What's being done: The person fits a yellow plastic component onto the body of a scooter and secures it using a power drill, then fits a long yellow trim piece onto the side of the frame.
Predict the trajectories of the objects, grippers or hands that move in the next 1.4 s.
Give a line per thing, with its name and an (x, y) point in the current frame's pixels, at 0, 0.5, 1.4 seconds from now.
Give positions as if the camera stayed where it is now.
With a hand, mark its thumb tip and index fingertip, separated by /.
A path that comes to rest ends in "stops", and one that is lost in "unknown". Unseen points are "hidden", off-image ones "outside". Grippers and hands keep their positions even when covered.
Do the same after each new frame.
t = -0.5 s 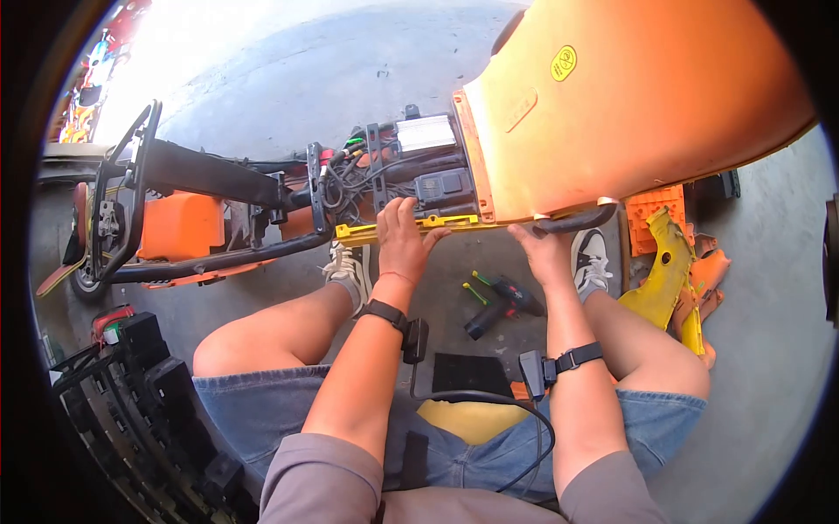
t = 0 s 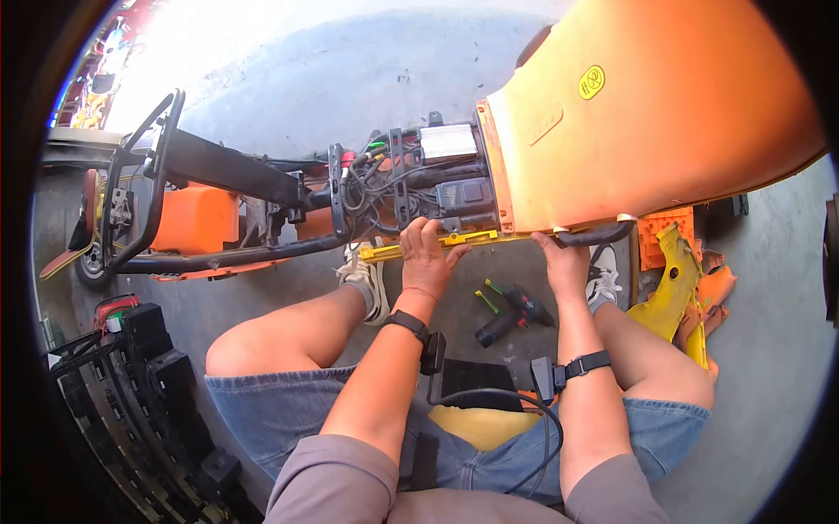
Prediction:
left hand: (467, 249)/(438, 222) (464, 242)/(442, 210) (448, 253)/(436, 229)

